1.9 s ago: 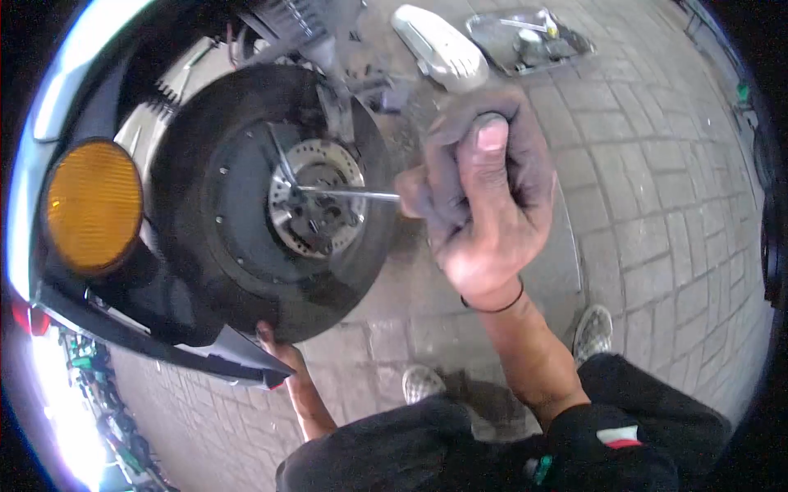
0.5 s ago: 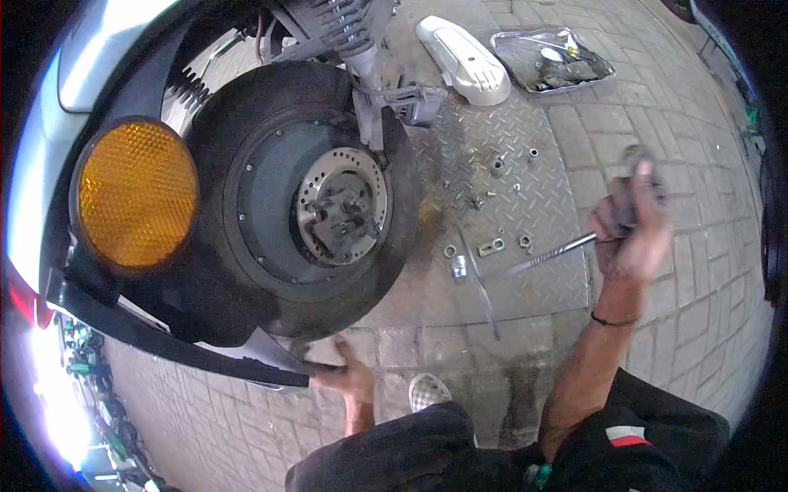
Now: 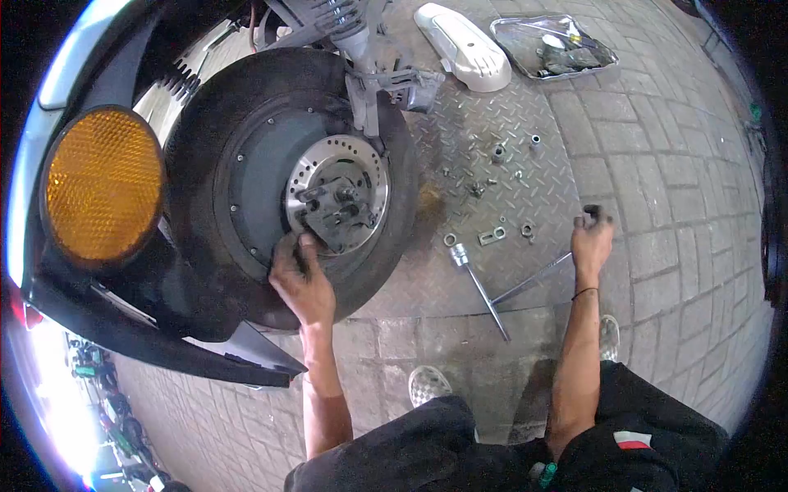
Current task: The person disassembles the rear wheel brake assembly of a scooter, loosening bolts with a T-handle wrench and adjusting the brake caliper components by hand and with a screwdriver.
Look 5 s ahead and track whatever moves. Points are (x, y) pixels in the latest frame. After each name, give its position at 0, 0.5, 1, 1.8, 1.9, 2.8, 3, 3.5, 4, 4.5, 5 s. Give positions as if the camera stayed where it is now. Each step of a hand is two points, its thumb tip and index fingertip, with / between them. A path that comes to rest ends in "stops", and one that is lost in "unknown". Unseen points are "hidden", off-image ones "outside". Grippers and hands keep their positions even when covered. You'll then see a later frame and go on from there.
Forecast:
chrome T-handle wrench: (520, 287) (541, 264) stops
left hand: (303, 237)/(299, 238) (295, 236)/(295, 243) (308, 250)/(304, 259) (310, 255)/(305, 260) (318, 259)/(303, 258) (346, 312)/(335, 302) (359, 311)/(350, 300) (352, 322)/(336, 310) (353, 324)/(336, 313) (348, 333)/(342, 331) (347, 350)/(329, 345)
right hand: (580, 215)/(587, 209) (382, 184)/(384, 158) (356, 162)/(363, 145) (401, 163)/(406, 156) (469, 183)/(469, 171) (428, 185)/(429, 170) (382, 179)/(377, 156) (366, 183)/(348, 169) (367, 180)/(351, 161) (374, 174)/(367, 159) (396, 139)/(388, 148)

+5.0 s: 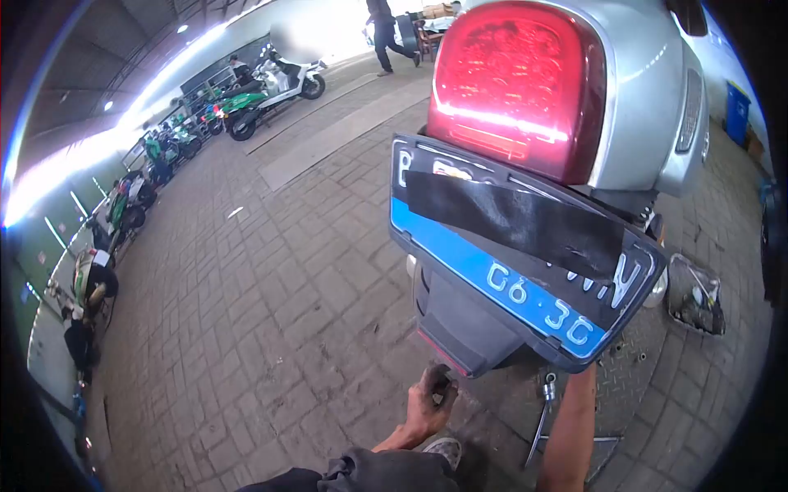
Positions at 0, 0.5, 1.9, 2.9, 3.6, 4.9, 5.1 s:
left hand: (455, 384)/(447, 370) (447, 381)/(447, 371) (470, 381)/(467, 367) (518, 381)/(515, 371) (517, 382)/(515, 370) (485, 378)/(484, 362) (475, 384)/(473, 370)
right hand: (581, 287)/(571, 288) (562, 280)/(573, 284) (561, 284)/(573, 291) (566, 288)/(574, 278) stops

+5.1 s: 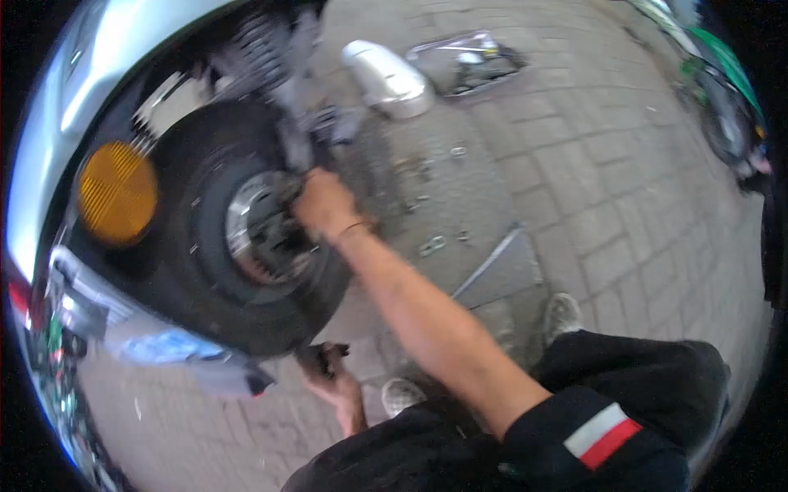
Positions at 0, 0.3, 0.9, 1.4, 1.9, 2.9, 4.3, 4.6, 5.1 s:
left hand: (326, 347)/(312, 340) (326, 344)/(316, 340) (322, 341)/(317, 342) (324, 339)/(316, 336) (335, 332)/(329, 329) (356, 318)/(343, 310) (340, 350)/(326, 343) (343, 350)/(329, 342) (337, 348)/(323, 341)
right hand: (300, 197)/(311, 187) (291, 199)/(317, 188) (287, 200)/(317, 185) (291, 202)/(314, 186) (289, 200)/(318, 189) (463, 93)/(465, 87) (301, 198)/(321, 197) (300, 202)/(309, 189) (304, 199)/(318, 199)

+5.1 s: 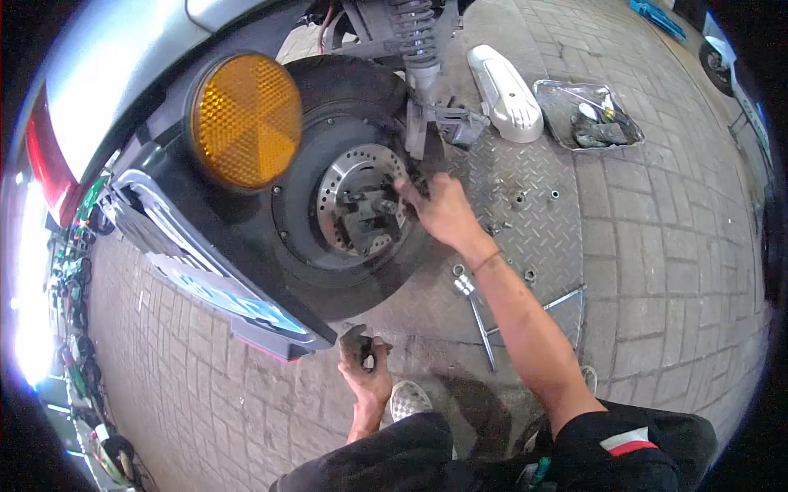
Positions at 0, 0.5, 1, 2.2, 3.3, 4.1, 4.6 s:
left hand: (377, 340)/(366, 328) (375, 340)/(366, 329) (376, 338)/(367, 327) (382, 333)/(376, 324) (356, 264)/(346, 262) (333, 224)/(331, 233) (332, 229)/(332, 233)
right hand: (406, 187)/(418, 192) (409, 191)/(427, 191) (408, 207)/(420, 193) (501, 193)/(513, 208) (466, 307)/(467, 290) (402, 212)/(405, 210) (401, 213)/(411, 213)

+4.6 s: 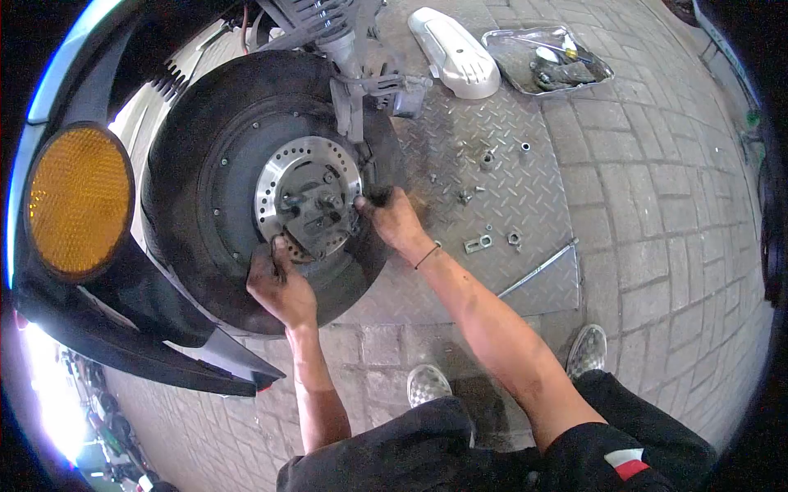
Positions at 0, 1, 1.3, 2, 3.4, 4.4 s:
chrome T-handle wrench: (523, 279) (463, 256) (425, 181) (428, 228) (468, 216) (496, 208)
left hand: (278, 239)/(281, 243) (314, 246)/(309, 250) (317, 255)/(315, 261) (265, 285)/(268, 286) (275, 271)/(266, 274) (304, 237)/(285, 236)
right hand: (356, 201)/(369, 198) (534, 257)/(531, 253) (481, 249)/(477, 257) (407, 313)/(410, 310) (421, 302)/(427, 289) (334, 197)/(336, 183)

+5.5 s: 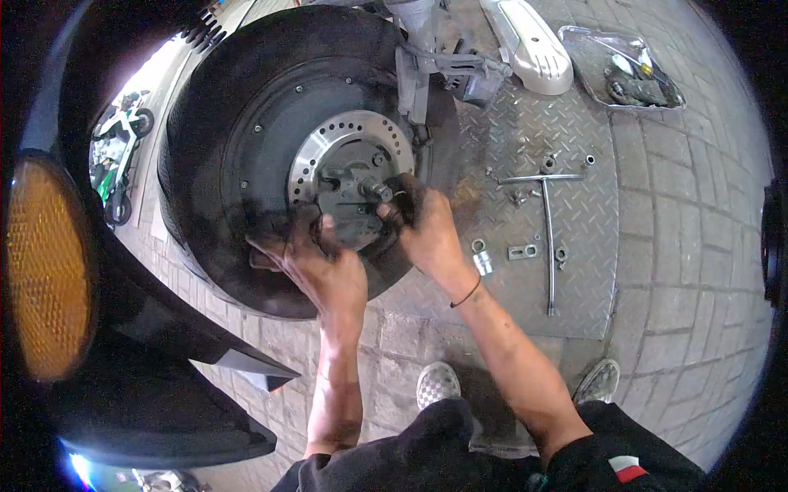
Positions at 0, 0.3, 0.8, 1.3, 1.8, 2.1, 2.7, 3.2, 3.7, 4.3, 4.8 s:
grey metal brake caliper bracket: (352, 205) (355, 205) (357, 207) (361, 210) (354, 213) (362, 208) (369, 204) (362, 200) (369, 203) hidden hidden
left hand: (332, 217)/(320, 207) (348, 238)/(330, 231) (360, 240)/(334, 235) (400, 252)/(380, 241) (327, 187)/(305, 177) (328, 202)/(314, 183) (338, 204)/(314, 190) (335, 202)/(316, 191) (335, 211)/(313, 194) (353, 237)/(332, 209) (342, 222)/(330, 199)
right hand: (385, 208)/(394, 188) (389, 203)/(401, 179) (384, 203)/(401, 174) (399, 208)/(405, 186) (386, 237)/(399, 203) (410, 211)/(410, 177) (416, 203)/(415, 177) (414, 211)/(410, 179) (425, 205)/(419, 188) (551, 227)/(547, 196) (561, 258)/(575, 236)

